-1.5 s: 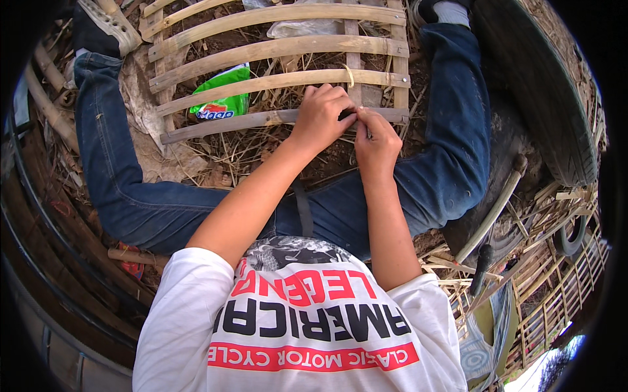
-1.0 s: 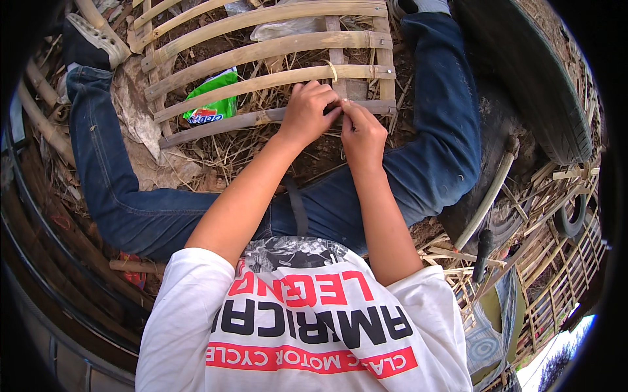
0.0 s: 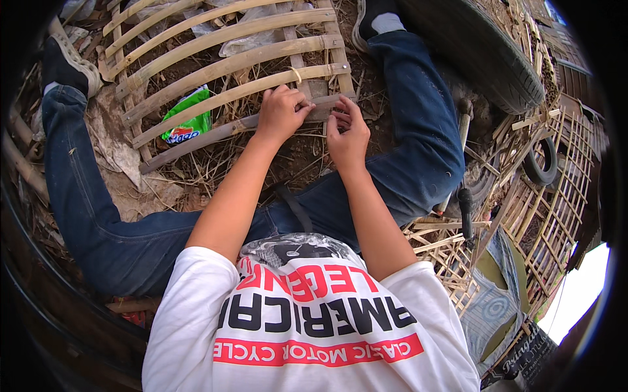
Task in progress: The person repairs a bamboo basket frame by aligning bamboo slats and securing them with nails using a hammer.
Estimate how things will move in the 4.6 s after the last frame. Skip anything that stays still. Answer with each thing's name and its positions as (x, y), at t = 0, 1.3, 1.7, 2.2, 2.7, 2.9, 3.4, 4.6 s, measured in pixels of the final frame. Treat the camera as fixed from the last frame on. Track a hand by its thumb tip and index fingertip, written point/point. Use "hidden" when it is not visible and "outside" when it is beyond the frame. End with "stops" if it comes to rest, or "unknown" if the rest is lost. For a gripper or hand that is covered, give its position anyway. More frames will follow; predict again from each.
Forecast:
ball-peen hammer with pale handle: (463, 140) (493, 157) (359, 148) (344, 145) (349, 146) (345, 148) (355, 139) (362, 121)
right hand: (332, 115)/(343, 96) (492, 157)/(482, 167) (354, 144)/(351, 164) (337, 136)/(340, 158) (341, 139)/(341, 157) (337, 143)/(339, 158) (350, 126)/(346, 146) (360, 104)/(353, 121)

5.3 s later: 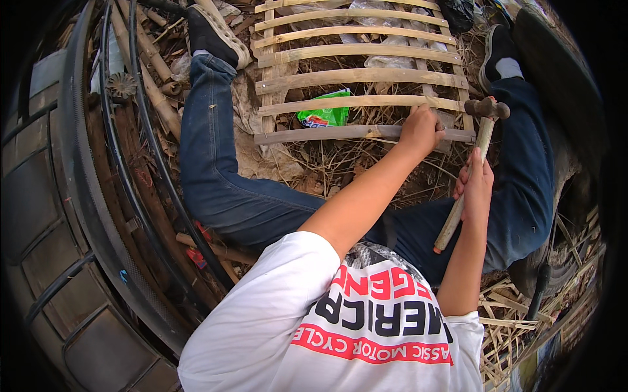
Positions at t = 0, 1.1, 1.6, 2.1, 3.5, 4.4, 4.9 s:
ball-peen hammer with pale handle: (478, 162) (464, 160) (475, 166) (460, 138) stops
left hand: (443, 137)/(436, 132) (443, 136)/(438, 129) (440, 136)/(433, 130) (434, 135)/(430, 130) (431, 138)/(434, 121) stops
right hand: (477, 147)/(468, 162) (464, 146)/(457, 163) (468, 149)/(463, 163) (444, 129)/(450, 135) (442, 127)/(446, 130) stops

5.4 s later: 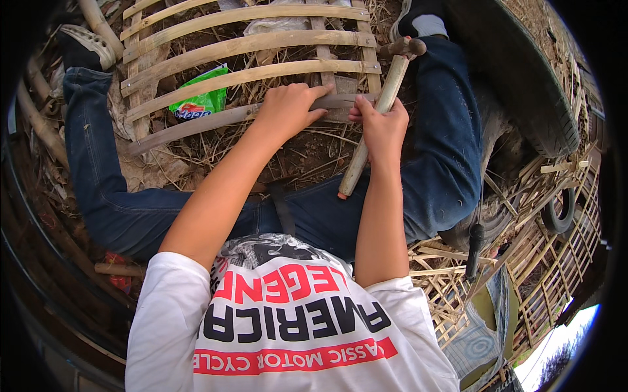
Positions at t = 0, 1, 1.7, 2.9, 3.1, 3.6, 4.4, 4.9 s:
ball-peen hammer with pale handle: (383, 106) (374, 102) (373, 103) (367, 100) stops
left hand: (321, 115)/(329, 87) (318, 119)/(319, 79) (320, 121)/(319, 81) (323, 117)/(325, 81) (326, 114)/(329, 89) (329, 115)/(329, 97) (333, 110)/(333, 98) (336, 106)/(330, 101)
right hand: (359, 95)/(366, 97) (354, 96)/(362, 95) (350, 97)/(359, 96) (342, 96)/(353, 95) (341, 96)/(351, 96) (341, 96)/(352, 95) (343, 95)/(353, 96) (352, 91)/(358, 98)

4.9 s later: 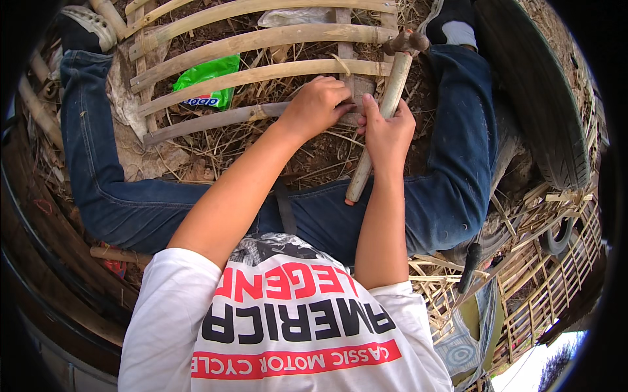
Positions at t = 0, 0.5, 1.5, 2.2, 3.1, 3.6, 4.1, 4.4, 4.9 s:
ball-peen hammer with pale handle: (387, 108) (374, 171) (377, 167) (376, 165) (376, 168) (381, 164) (391, 169) stops
left hand: (351, 108)/(345, 102) (350, 107)/(343, 102) (357, 107)/(350, 101) (359, 105)/(350, 98) (357, 107)/(351, 100) (360, 108)/(353, 101) (357, 115)/(352, 100) (339, 116)/(349, 93) (329, 114)/(355, 96)
right hand: (371, 96)/(376, 104) (362, 168)/(364, 184) (371, 161)/(365, 180) (374, 154)/(368, 174) (371, 160)/(367, 179) (373, 160)/(368, 179) (385, 161)/(378, 179) stops

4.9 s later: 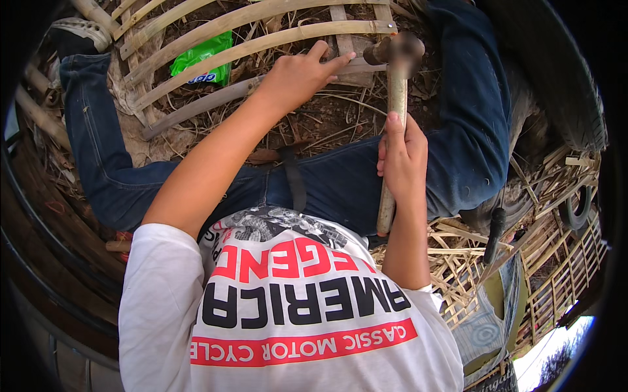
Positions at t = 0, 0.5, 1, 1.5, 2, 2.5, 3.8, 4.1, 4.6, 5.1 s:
ball-peen hammer with pale handle: (396, 121) (397, 121) (399, 122) (393, 119) (397, 116) (397, 111) (405, 106) (412, 104) stops
left hand: (332, 78)/(355, 56) (332, 77)/(353, 55) (332, 73)/(348, 53) (328, 74)/(354, 53) (336, 78)/(358, 52) (335, 82)/(354, 55) (322, 77)/(352, 56) (323, 78)/(354, 55) (322, 75)/(355, 53) (314, 78)/(349, 57)
right hand: (392, 111)/(383, 133) (392, 112)/(383, 133) (394, 112)/(384, 134) (388, 110)/(381, 132) (393, 104)/(387, 126) (391, 102)/(386, 127) (405, 95)/(394, 121) (417, 95)/(400, 121) stops

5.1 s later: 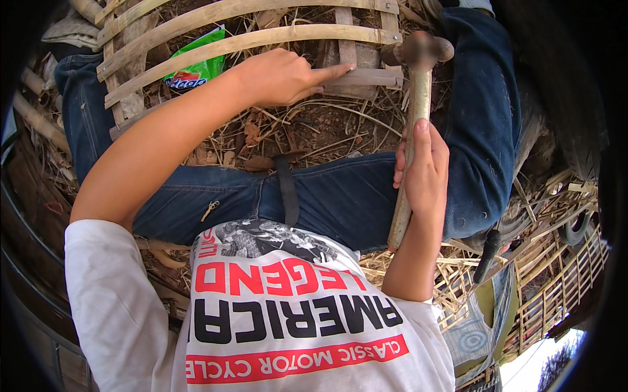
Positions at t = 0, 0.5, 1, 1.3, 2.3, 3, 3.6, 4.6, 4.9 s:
ball-peen hammer with pale handle: (418, 125) (417, 127) (400, 135) (400, 135) (399, 132) (405, 134) (417, 133) (404, 131) (398, 127)
left hand: (315, 86)/(354, 65) (323, 90)/(359, 67) (302, 99)/(351, 65) (299, 83)/(347, 64) (303, 72)/(355, 65) (308, 68)/(360, 67) (309, 66)/(362, 64) (311, 81)/(353, 65) (326, 87)/(355, 65)
right hand: (422, 116)/(403, 141) (420, 115)/(402, 140) (398, 125)/(388, 152) (396, 129)/(386, 153) (392, 127)/(388, 151) (402, 127)/(393, 160) (419, 116)/(404, 144) (400, 124)/(391, 150) (397, 118)/(392, 146)

